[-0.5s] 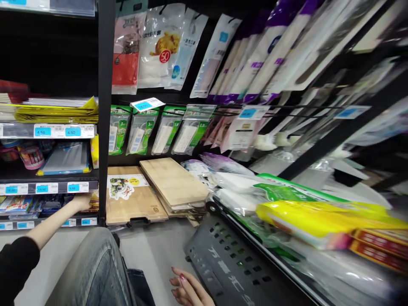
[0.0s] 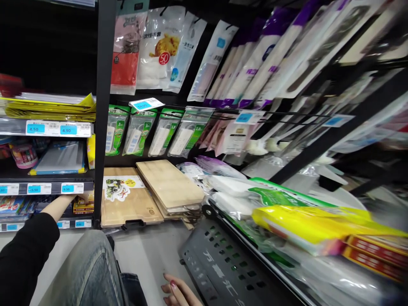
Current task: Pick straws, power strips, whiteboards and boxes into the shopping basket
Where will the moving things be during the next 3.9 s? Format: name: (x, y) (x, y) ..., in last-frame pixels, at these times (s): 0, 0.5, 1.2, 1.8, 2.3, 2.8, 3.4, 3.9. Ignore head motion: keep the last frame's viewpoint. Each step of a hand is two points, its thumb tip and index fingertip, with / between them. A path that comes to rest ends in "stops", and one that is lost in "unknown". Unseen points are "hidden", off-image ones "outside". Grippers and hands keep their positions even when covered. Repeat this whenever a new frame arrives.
yellow Chinese chess box with blue label: hidden (71, 220) outside outside outside outside outside (162, 303)

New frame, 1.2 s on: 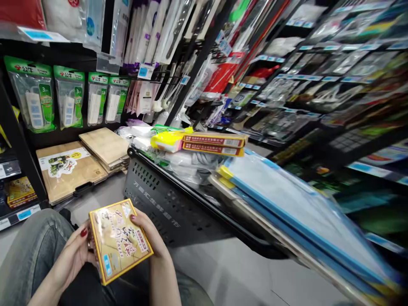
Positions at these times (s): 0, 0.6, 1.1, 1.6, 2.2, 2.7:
yellow Chinese chess box with blue label: (120, 240) (113, 235) (113, 230) (110, 236) (95, 247) (106, 225)
left hand: (87, 229)/(98, 220) (101, 240)/(98, 217) (104, 240)/(98, 215) (98, 234)/(102, 225) (107, 244)/(108, 238) (91, 227)/(95, 220)
right hand: (128, 216)/(121, 212) (145, 213)/(131, 208) (138, 214)/(132, 211) (136, 211)/(127, 210) (119, 209)/(113, 204) (121, 206)/(120, 200)

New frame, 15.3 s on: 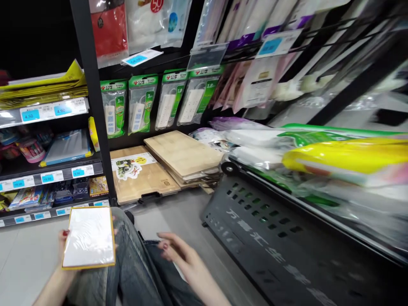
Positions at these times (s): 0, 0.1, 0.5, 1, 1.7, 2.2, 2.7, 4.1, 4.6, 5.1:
yellow Chinese chess box with green label: (90, 237) (108, 247) (182, 272) (176, 271) (186, 265) (192, 290) hidden hidden hidden hidden
dark blue grid-patterned gomoku box: hidden hidden hidden hidden hidden hidden hidden (79, 191) (79, 199) (80, 208)
left hand: (66, 226)/(100, 215) (82, 237)/(115, 225) outside/(180, 233) (157, 254)/(157, 235) (165, 258)/(160, 236) (162, 258)/(180, 274) unknown
right hand: (164, 242)/(159, 237) (154, 249)/(146, 240) (222, 282)/(173, 243) (198, 273)/(185, 247) (221, 283)/(209, 253) (206, 263)/(205, 269) (318, 286)/(254, 256) unknown

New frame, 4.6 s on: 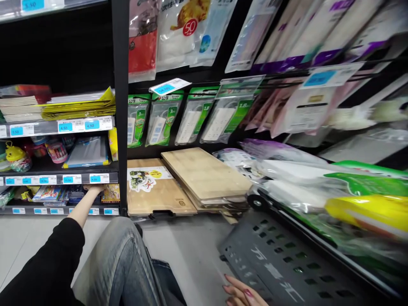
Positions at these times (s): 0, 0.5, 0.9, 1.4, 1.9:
dark blue grid-patterned gomoku box: (93, 203) (93, 212) (176, 269) outside (196, 303)
left hand: (105, 185)/(99, 182) (88, 229)/(80, 205) outside/(154, 243) outside/(180, 261) outside/(162, 246)

